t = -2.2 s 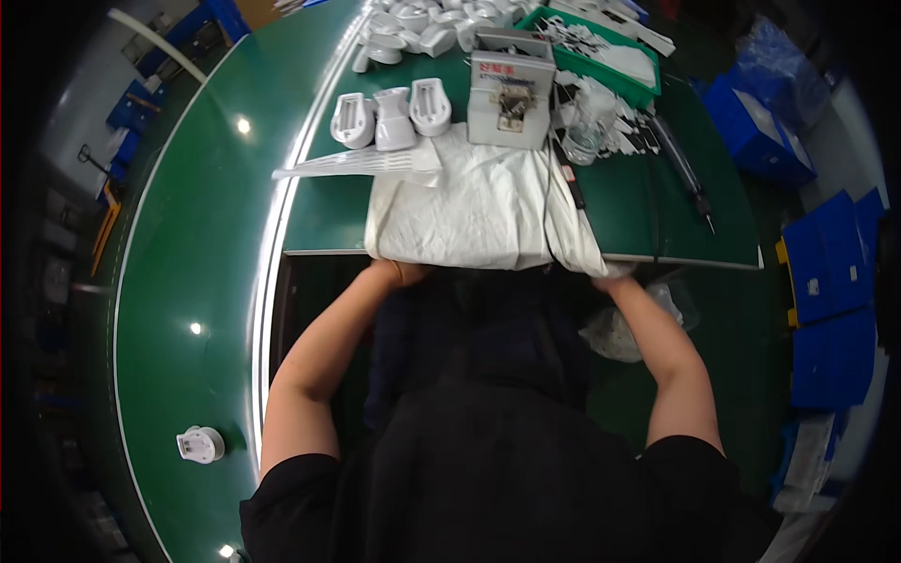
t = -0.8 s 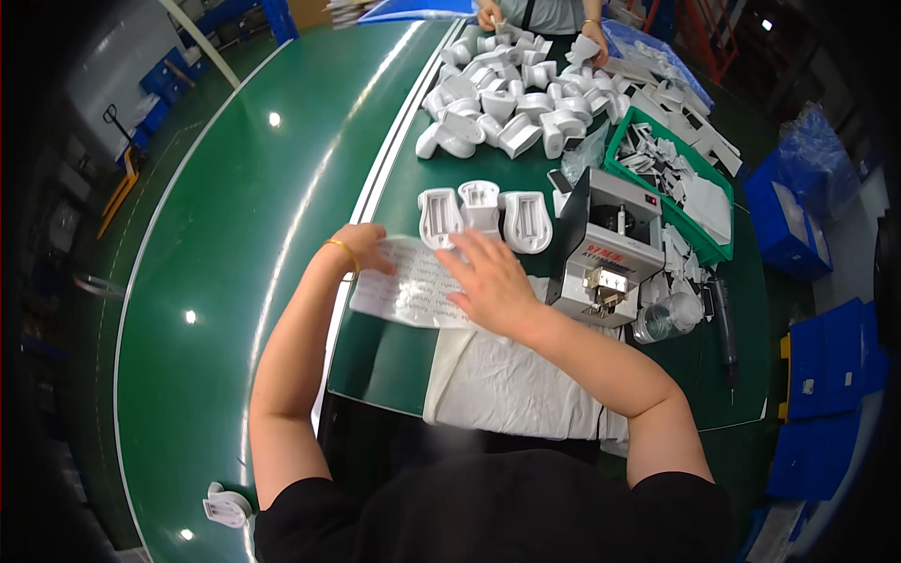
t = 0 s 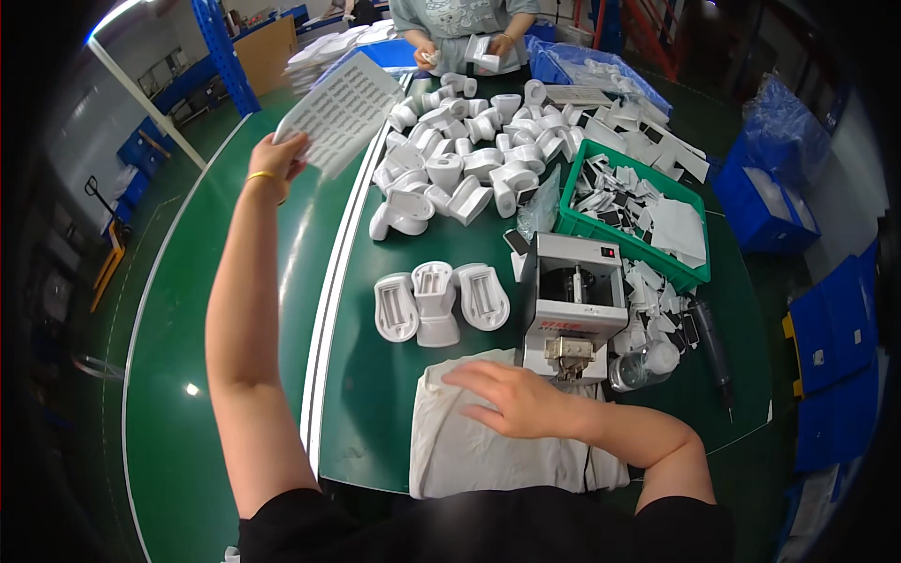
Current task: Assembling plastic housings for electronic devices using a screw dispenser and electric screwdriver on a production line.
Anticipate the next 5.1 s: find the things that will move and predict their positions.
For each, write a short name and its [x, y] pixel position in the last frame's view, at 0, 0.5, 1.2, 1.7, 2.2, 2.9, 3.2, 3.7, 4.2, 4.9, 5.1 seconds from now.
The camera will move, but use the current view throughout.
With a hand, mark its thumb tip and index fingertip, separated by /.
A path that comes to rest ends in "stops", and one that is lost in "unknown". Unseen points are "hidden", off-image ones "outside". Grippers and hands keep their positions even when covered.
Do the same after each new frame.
printed label sheet: [338, 113] [429, 107] [440, 133] [583, 120] stops
clear plastic bottle: [642, 367] [642, 367] [642, 367] [657, 370] [745, 337] [753, 337] stops
gray screw dispenser: [574, 307] [574, 307] [574, 307] [574, 307] [554, 307] stops
green bin of covers: [636, 211] [636, 211] [636, 211] [636, 211] [636, 211] [637, 212] [634, 207] [646, 193] stops
clear bag of screws: [539, 207] [539, 207] [539, 207] [539, 207] [539, 207] [539, 207] [539, 207] [546, 177] [636, 235] [633, 272] [631, 275]
left hand: [301, 132]/[295, 133] [414, 118]/[403, 117] [412, 141]/[390, 145] [531, 246]/[511, 192] [536, 329]/[518, 298] [539, 305]/[513, 247] [523, 217]/[502, 201] [541, 168]/[530, 166] [620, 135]/[615, 132] [573, 268]/[574, 253] [613, 295]/[598, 278]
right hand: [463, 412]/[448, 380] [537, 430]/[520, 400] [651, 436]/[662, 399] [644, 390]/[684, 344] [734, 336]/[765, 324] [665, 275]/[666, 255] [683, 254]/[677, 231] [583, 204]/[601, 158] [652, 183]/[633, 190] [660, 222]/[635, 231] [642, 220]/[628, 231]

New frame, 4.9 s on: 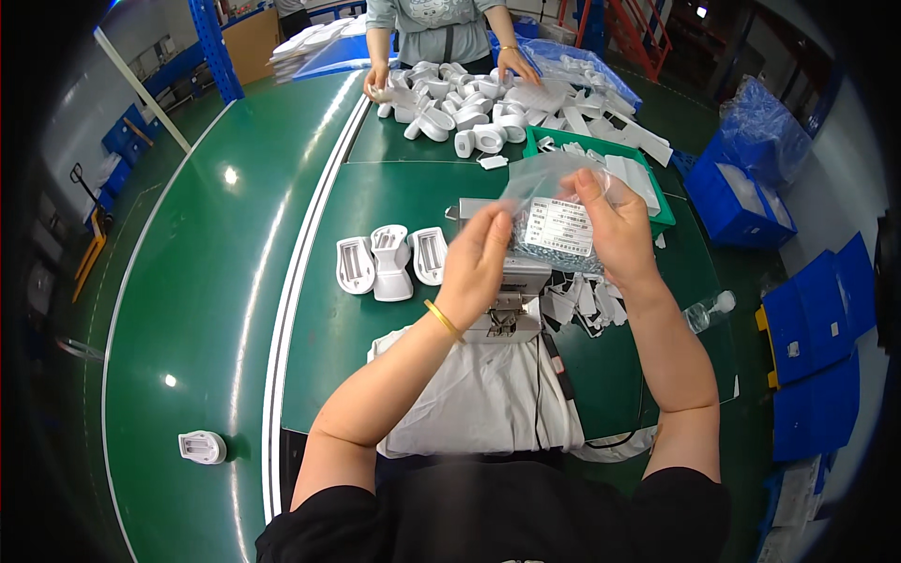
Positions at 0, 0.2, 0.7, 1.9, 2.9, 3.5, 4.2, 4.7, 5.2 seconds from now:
clear bag of screws: [558, 218] [560, 224] [576, 230] [578, 250] [522, 148] [526, 171] stops
white plastic housing: [201, 448] [201, 448] [201, 448] [201, 448] [201, 448] [213, 382] [515, 419] [501, 423] [481, 406]
left hand: [504, 217]/[510, 210] [546, 245]/[537, 235] [573, 246]/[595, 251] [579, 254]/[599, 260] [378, 275]/[362, 241] [232, 388]/[201, 350] [495, 446]/[492, 404] [507, 468]/[488, 380] [489, 450]/[463, 364]
right hand: [582, 173]/[563, 185] [568, 174]/[559, 188] [551, 191]/[574, 202] [563, 197]/[576, 215] [520, 115]/[528, 121] [574, 158]/[583, 145] [509, 421]/[523, 378] [544, 273]/[555, 240] [551, 358]/[556, 317]

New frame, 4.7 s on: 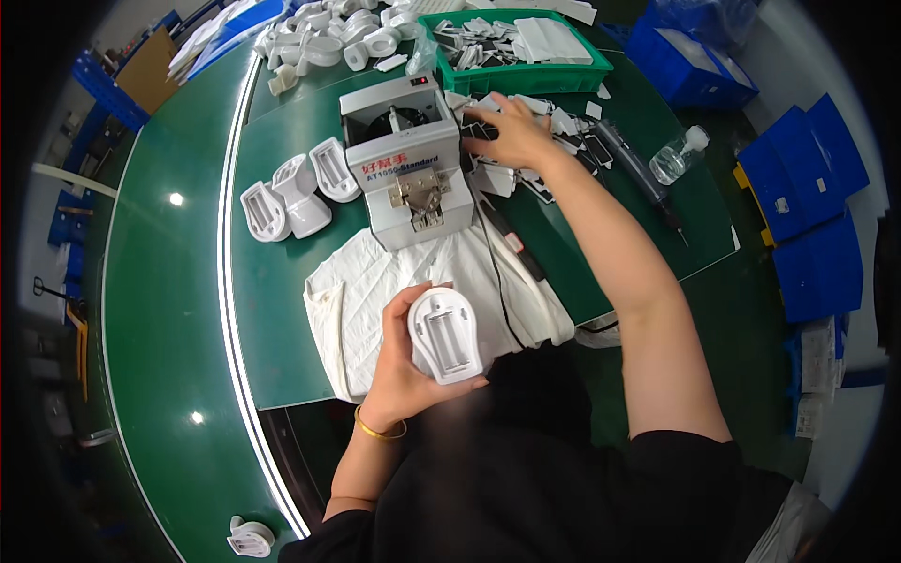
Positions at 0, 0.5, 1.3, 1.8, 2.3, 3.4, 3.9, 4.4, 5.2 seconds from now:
gray screw dispenser: [405, 158] [405, 158] [405, 158] [405, 158] [405, 158] [407, 165] [436, 162] stops
white plastic housing: [445, 334] [415, 317] [415, 334] [426, 337] [434, 341] [328, 331] [338, 313] [454, 357] [436, 355]
white battery cover: hidden hidden [510, 206] [452, 343] [450, 347] [333, 334] [343, 318] [462, 366] [437, 361]
left hand: [481, 388]/[422, 287] [454, 371]/[389, 277] [468, 379]/[383, 283] [473, 381]/[395, 283] [482, 382]/[407, 287] [311, 311]/[311, 282] [328, 291]/[330, 265] [459, 366]/[466, 329] [455, 398]/[422, 326]
right hand: [466, 152]/[470, 115] [504, 244]/[496, 196] [529, 212]/[528, 199] [458, 342]/[446, 317] [467, 320]/[443, 292] [395, 170]/[420, 130] [439, 168]/[451, 130] [467, 275]/[453, 265] [629, 162]/[633, 158]

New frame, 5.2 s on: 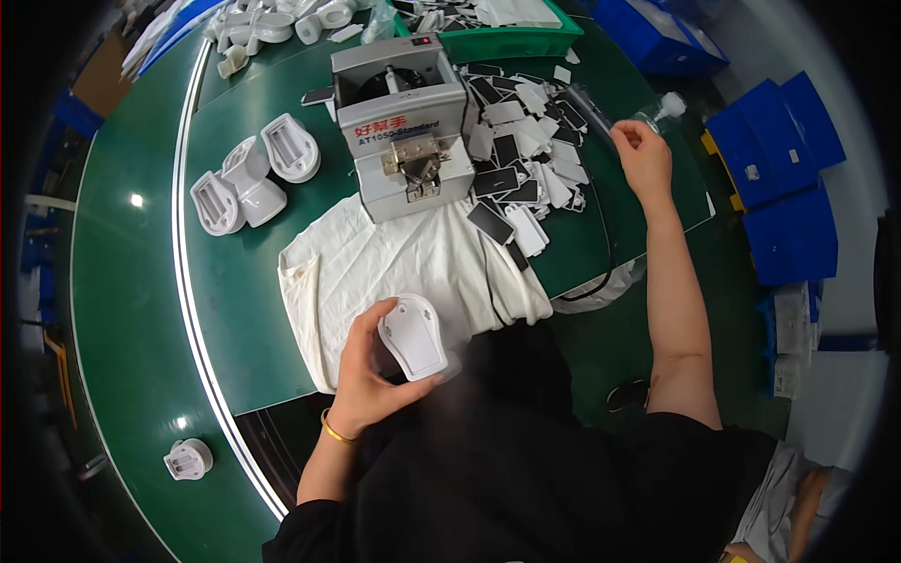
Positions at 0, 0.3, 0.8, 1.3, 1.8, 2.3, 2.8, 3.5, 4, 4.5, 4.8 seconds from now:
electric screwdriver: [594, 115] [594, 115] [594, 115] [594, 115] [594, 115] [594, 115] [594, 115] [594, 115] [594, 115] [604, 101] [640, 71]
white plastic housing: [414, 338] [423, 335] [424, 341] [432, 348] [445, 349] [450, 340] [444, 341] [447, 345] [449, 348] [443, 342] [451, 344]
white plastic housing: [187, 459] [187, 459] [187, 459] [187, 459] [187, 459] [187, 459] [187, 459] [159, 349] [247, 261] stops
white battery cover: [414, 342] [424, 341] [426, 347] [435, 351] [448, 354] [452, 345] [447, 344] [449, 349] [449, 353] [447, 346] [454, 349]
left hand: [435, 380]/[395, 306] [443, 377]/[401, 307] [445, 387]/[390, 301] [451, 386]/[410, 303] [465, 392]/[425, 309] [470, 383]/[432, 303] [465, 376]/[431, 313] [480, 365]/[471, 311] [463, 380]/[433, 321] [464, 376]/[423, 309] [467, 378]/[429, 318]
right hand: [607, 129]/[611, 125] [586, 150]/[589, 149] [490, 210]/[482, 203] [497, 203]/[489, 195] [502, 210]/[500, 184] [505, 199]/[498, 194] [426, 71]/[423, 61] [195, 369]/[164, 322] [489, 101]/[497, 87] [595, 117]/[621, 95] [584, 83]/[611, 47]

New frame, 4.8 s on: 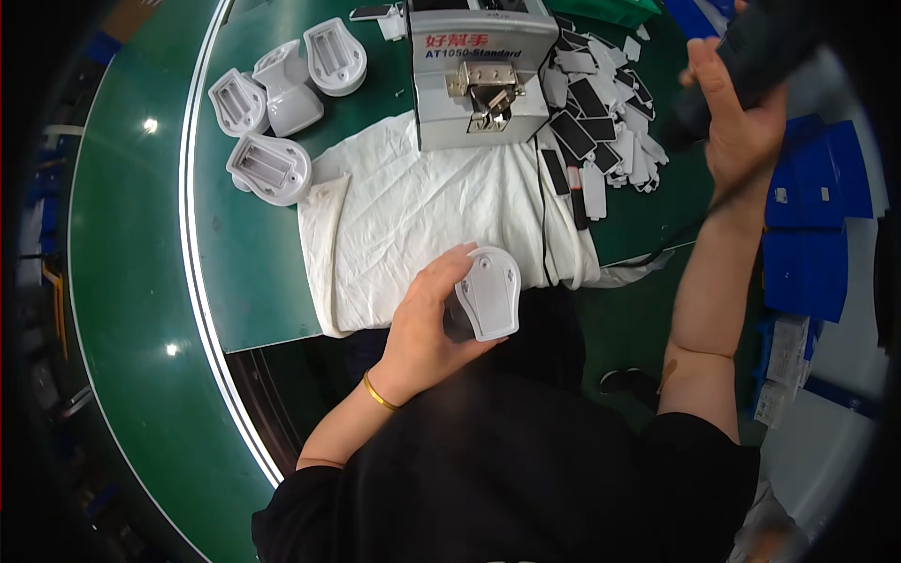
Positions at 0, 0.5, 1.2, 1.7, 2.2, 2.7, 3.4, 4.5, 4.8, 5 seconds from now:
electric screwdriver: [746, 63] outside [448, 55] [755, 2] [693, 18] [637, 56] [658, 275] [628, 266] [665, 276] [724, 211]
white plastic housing: [487, 293] [394, 236] [348, 205] [371, 249] [492, 292] [494, 290] [495, 287] [496, 288] [495, 290] [483, 280]
white battery cover: [490, 298] [381, 208] [379, 213] [378, 217] [496, 294] [498, 294] [501, 294] [502, 295] [500, 296] [488, 284]
left hand: [495, 333]/[471, 258] [394, 263]/[349, 147] [313, 159]/[337, 129] [387, 270]/[340, 159] [499, 330]/[480, 259] [491, 330]/[511, 287] [494, 330]/[511, 283] [494, 330]/[512, 282] [488, 324]/[515, 284] [480, 328]/[520, 317]
right hand: [688, 54]/[714, 32] [494, 28]/outside [517, 79]/[483, 20] [627, 14]/outside [562, 11]/outside [544, 49]/outside [550, 268]/[596, 150] [519, 250]/[560, 158] [529, 261]/[539, 208] [732, 173]/[723, 97]

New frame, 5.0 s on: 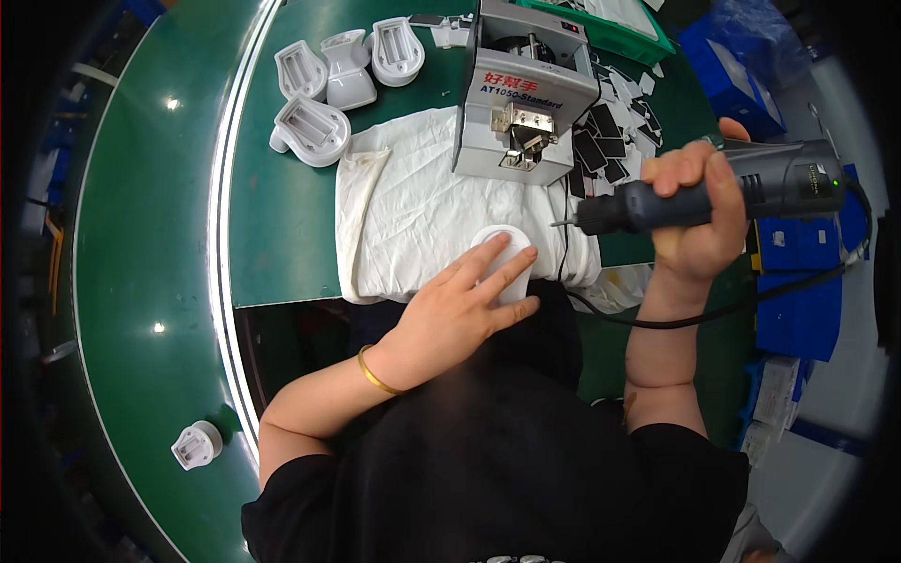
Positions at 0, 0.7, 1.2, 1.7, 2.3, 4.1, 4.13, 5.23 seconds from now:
electric screwdriver: [711, 190] [736, 179] [696, 169] [703, 197] [703, 197] [694, 166] [695, 170] outside
white plastic housing: [503, 262] [139, 229] [154, 214] stops
white plastic housing: [196, 445] [196, 445] [187, 426] [296, 280] [469, 208] [513, 271] [515, 272] [524, 275]
white battery cover: hidden hidden hidden hidden [617, 137] [507, 281] [509, 281] [527, 282]
left hand: [494, 310]/[532, 302] [160, 235]/[146, 246] [204, 444]/[155, 397] [281, 312]/[239, 240] [478, 235]/[432, 204] [517, 336]/[486, 212] [518, 333]/[488, 214] [526, 316]/[541, 257]
right hand: [717, 162]/[711, 111] [724, 152]/[729, 153] [672, 175]/[697, 168] [621, 158]/[629, 153] [639, 151]/[629, 142] [687, 181]/[704, 162] [687, 186]/[705, 169] [574, 29]/outside

